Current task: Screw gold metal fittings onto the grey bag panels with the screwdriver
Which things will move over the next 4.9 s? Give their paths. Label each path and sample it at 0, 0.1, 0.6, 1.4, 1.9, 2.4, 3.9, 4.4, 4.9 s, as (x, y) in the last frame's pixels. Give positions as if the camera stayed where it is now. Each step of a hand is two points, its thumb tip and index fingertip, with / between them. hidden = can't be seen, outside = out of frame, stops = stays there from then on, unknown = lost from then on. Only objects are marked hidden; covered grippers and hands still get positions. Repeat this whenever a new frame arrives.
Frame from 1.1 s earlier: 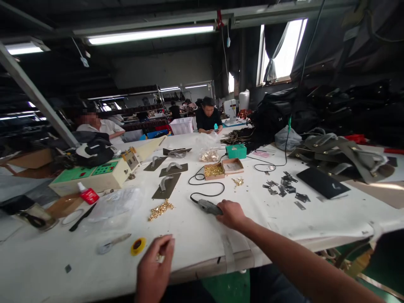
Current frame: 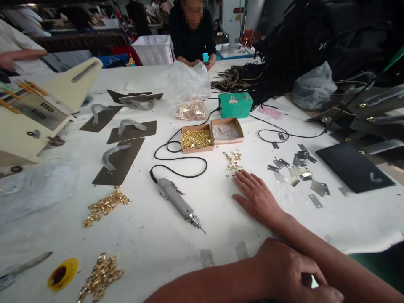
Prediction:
right hand: (235, 195)/(232, 180) (240, 195)/(236, 181) (252, 169)/(250, 169) (246, 168)/(244, 170) (246, 166)/(244, 166) (245, 164)/(245, 166) (250, 166)/(248, 168) (245, 168)/(244, 171) (242, 168)/(243, 171)

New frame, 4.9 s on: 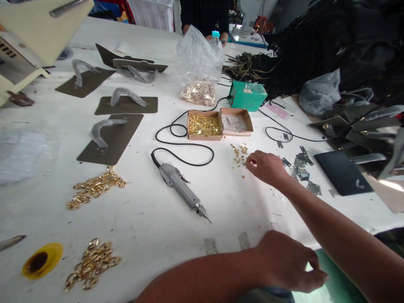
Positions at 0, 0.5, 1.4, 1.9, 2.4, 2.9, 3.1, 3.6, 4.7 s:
left hand: (337, 289)/(315, 277) (340, 292)/(316, 278) (338, 293)/(316, 278) (336, 290)/(315, 278) (336, 285)/(317, 279) (332, 278)/(319, 275) (328, 268)/(318, 268) (331, 249)/(316, 252) (313, 238)/(307, 247)
right hand: (250, 162)/(250, 165) (246, 154)/(245, 157) (244, 157)/(244, 161) (245, 156)/(244, 160) (241, 163)/(244, 169) (260, 151)/(258, 152) (300, 143)/(296, 146) (287, 195)/(294, 188) (220, 129)/(220, 125)

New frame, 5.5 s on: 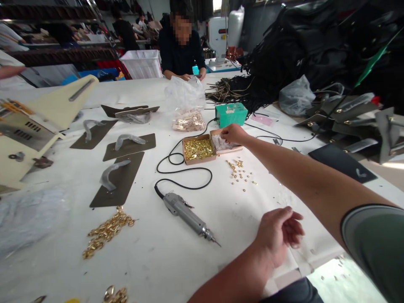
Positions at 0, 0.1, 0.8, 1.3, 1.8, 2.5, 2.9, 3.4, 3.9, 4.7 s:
handful of clear plastic washers: (223, 137) (226, 135) (265, 211) stops
left hand: (290, 209)/(300, 221) (275, 199)/(289, 209) (258, 195)/(266, 195) (260, 195)/(273, 196) (261, 195)/(274, 197) (261, 195)/(275, 197) (259, 194)/(273, 197) (255, 192)/(267, 194) (257, 194)/(265, 197) (258, 194)/(270, 194)
right hand: (221, 138)/(222, 139) (222, 137)/(226, 138) (272, 207)/(262, 208) (274, 190)/(274, 187) (260, 184)/(260, 186) (258, 184)/(260, 184) (263, 184)/(264, 187) (266, 198)/(262, 197) (264, 202)/(262, 203) (255, 173)/(255, 175)

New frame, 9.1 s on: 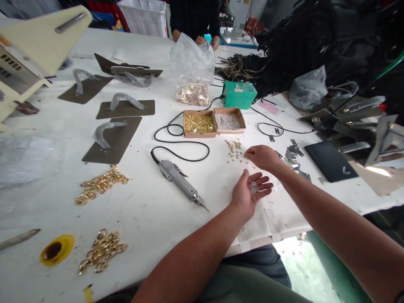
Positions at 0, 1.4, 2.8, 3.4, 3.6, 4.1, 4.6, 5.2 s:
right hand: (246, 155)/(246, 158) (242, 151)/(242, 153) (259, 177)/(256, 179) (244, 159)/(243, 162) (243, 160)/(244, 162) (243, 160)/(244, 161) (244, 159)/(243, 161) (263, 189)/(256, 189)

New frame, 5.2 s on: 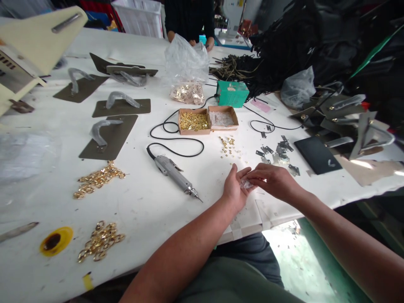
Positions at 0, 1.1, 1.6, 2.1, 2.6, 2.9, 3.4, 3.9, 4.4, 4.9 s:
handful of clear plastic washers: (246, 183) (237, 202) (236, 200) (236, 199) (237, 200) (237, 201) (237, 201) (237, 199) stops
left hand: (234, 165)/(250, 168) (229, 176)/(248, 184) (224, 174)/(250, 181) (229, 177)/(245, 183) (230, 178)/(246, 184) (231, 177)/(246, 184) (232, 178)/(247, 184) (229, 177)/(246, 184) (222, 174)/(244, 180) (223, 174)/(244, 180)
right hand: (252, 179)/(246, 180) (235, 162)/(235, 165) (237, 196)/(234, 198) (240, 174)/(242, 176) (232, 151)/(234, 154) (231, 151)/(234, 153) (231, 152)/(233, 155) (232, 151)/(233, 153) (241, 195)/(233, 192) (241, 192)/(240, 194)

